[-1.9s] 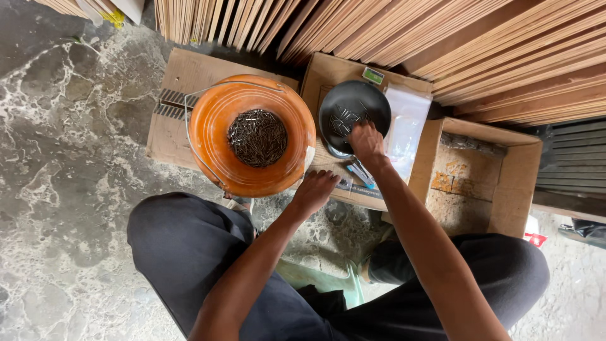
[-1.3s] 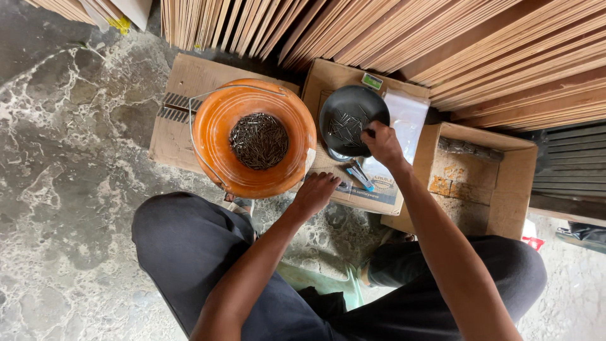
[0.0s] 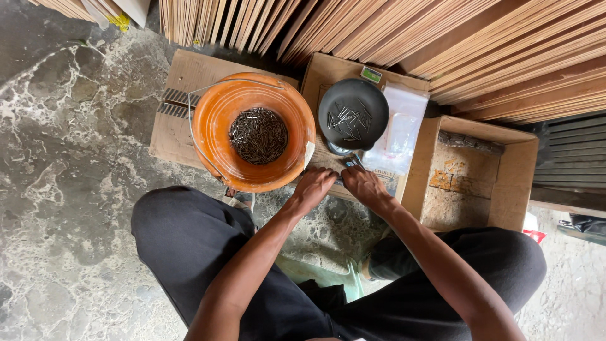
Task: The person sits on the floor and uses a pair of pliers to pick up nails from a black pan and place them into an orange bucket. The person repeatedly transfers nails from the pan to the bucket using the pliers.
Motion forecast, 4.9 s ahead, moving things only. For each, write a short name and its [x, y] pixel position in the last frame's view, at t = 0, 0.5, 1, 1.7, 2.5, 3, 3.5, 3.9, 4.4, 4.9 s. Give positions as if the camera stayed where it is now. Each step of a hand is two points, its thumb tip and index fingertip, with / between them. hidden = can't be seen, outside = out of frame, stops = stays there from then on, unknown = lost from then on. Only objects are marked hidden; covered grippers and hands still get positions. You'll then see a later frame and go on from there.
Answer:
right hand: [344, 179]/[347, 180] [345, 175]/[347, 175] [347, 180]/[344, 179] [349, 181]/[349, 184] [347, 180]/[349, 187] [354, 176]/[357, 177] [345, 142]/[352, 137] [350, 132]/[358, 132] [349, 185]/[352, 177] [353, 177]/[354, 175]

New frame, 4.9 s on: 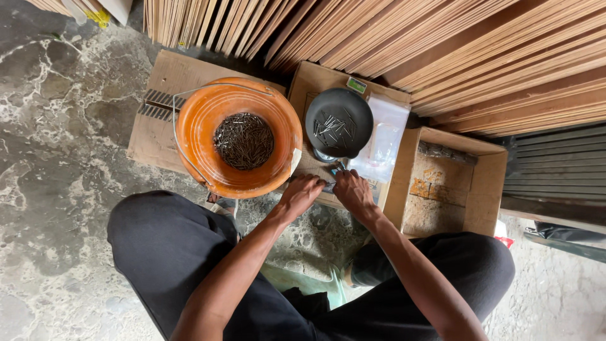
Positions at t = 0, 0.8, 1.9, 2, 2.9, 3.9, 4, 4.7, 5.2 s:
right hand: [338, 185]/[340, 182] [332, 182]/[336, 182] [330, 148]/[334, 143] [331, 148]/[335, 143] [328, 191]/[330, 184] [331, 148]/[337, 139] [324, 145]/[335, 132] [336, 138]/[342, 136] [341, 152]/[340, 147]

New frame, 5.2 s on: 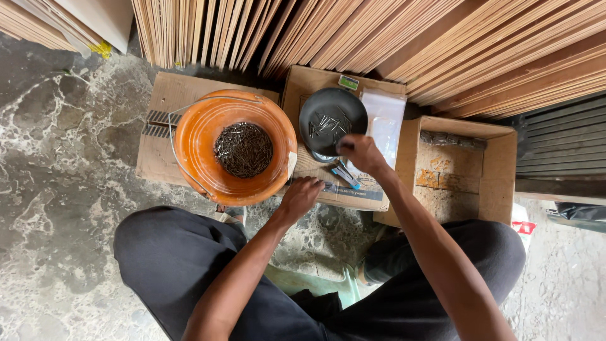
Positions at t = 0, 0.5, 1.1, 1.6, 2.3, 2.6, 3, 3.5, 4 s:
right hand: [337, 151]/[336, 147] [331, 188]/[329, 187] [333, 189]/[330, 190] [341, 146]/[346, 145] [332, 140]/[339, 139] [337, 171]/[339, 166] [330, 188]/[326, 183] [329, 190]/[327, 187] [333, 133]/[322, 125]

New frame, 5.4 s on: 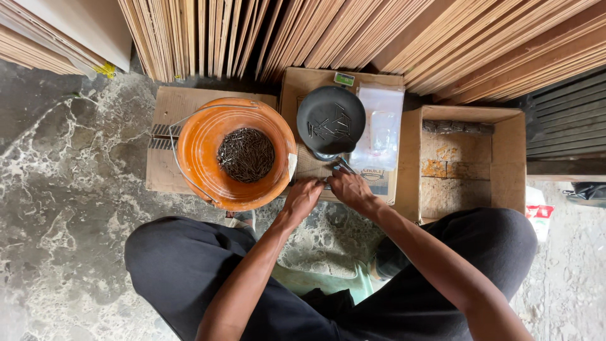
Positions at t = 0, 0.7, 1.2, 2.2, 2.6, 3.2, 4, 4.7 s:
right hand: [334, 181]/[333, 185] [332, 166]/[337, 167] [328, 139]/[332, 130] [332, 184]/[328, 180] [334, 185]/[333, 182] [326, 145]/[327, 140] [344, 134]/[347, 129] [330, 182]/[329, 179]

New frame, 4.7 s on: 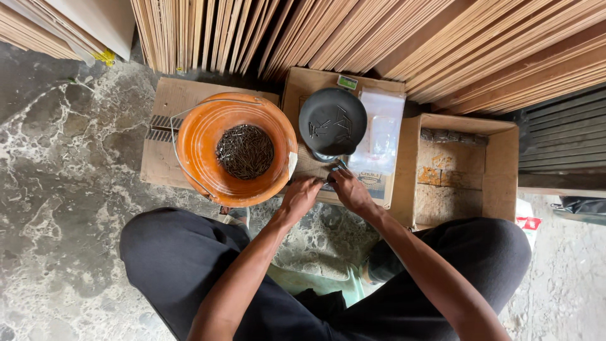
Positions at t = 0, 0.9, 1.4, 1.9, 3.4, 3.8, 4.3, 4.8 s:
right hand: [329, 183]/[328, 180] [329, 184]/[326, 184] [327, 140]/[325, 128] [330, 139]/[335, 132] [328, 184]/[328, 181] [333, 184]/[333, 185] [339, 183]/[334, 186] [337, 190]/[336, 194]

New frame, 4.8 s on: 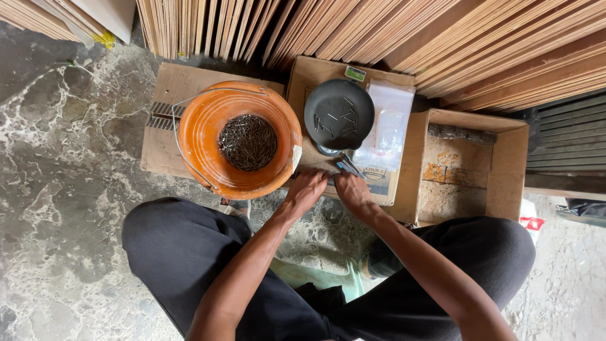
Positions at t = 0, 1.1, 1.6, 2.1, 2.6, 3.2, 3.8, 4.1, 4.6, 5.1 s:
right hand: [341, 185]/[340, 189] [337, 141]/[339, 139] [328, 137]/[334, 134] [330, 132]/[336, 128] [341, 182]/[339, 179] [338, 180]/[337, 182] [347, 149]/[349, 146] [350, 131]/[351, 121] [345, 134]/[345, 129] [343, 158]/[346, 156]

